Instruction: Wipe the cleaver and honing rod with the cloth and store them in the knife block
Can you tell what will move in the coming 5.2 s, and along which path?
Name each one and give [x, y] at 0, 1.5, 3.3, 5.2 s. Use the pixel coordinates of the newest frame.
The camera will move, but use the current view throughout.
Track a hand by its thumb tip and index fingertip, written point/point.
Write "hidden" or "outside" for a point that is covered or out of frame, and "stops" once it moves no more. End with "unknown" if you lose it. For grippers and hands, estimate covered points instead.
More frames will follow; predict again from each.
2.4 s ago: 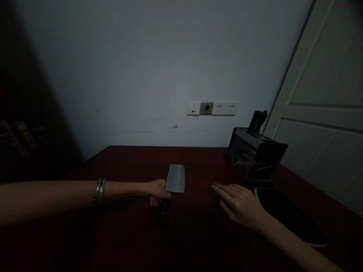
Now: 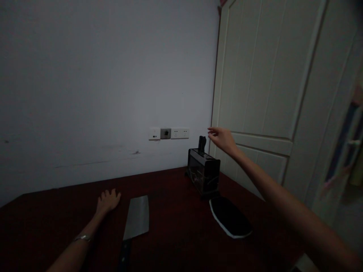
honing rod with black handle: [204, 144] [203, 145] [192, 124] hidden
left hand: [119, 193]/[114, 191] [119, 193]/[114, 191] [118, 181]/[115, 186] outside
right hand: [209, 136]/[207, 130] [199, 136]/[204, 139] [193, 128]/[187, 121] unknown

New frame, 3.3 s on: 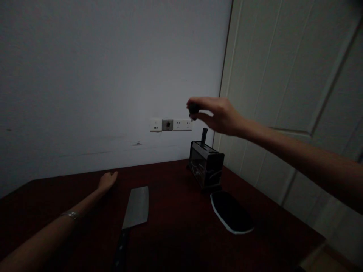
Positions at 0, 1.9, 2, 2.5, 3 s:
honing rod with black handle: [193, 113] hidden [190, 211] stops
left hand: [118, 171]/[117, 176] [176, 269]/outside [175, 267]/outside [181, 239]/[177, 268] [175, 163]/[178, 168]

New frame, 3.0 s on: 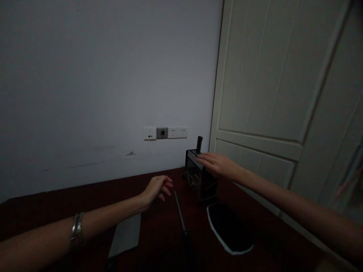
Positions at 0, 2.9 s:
kitchen knife with dark handle: [199, 145] [162, 176]
right hand: [206, 167]/[196, 162] [146, 198]/[149, 199]

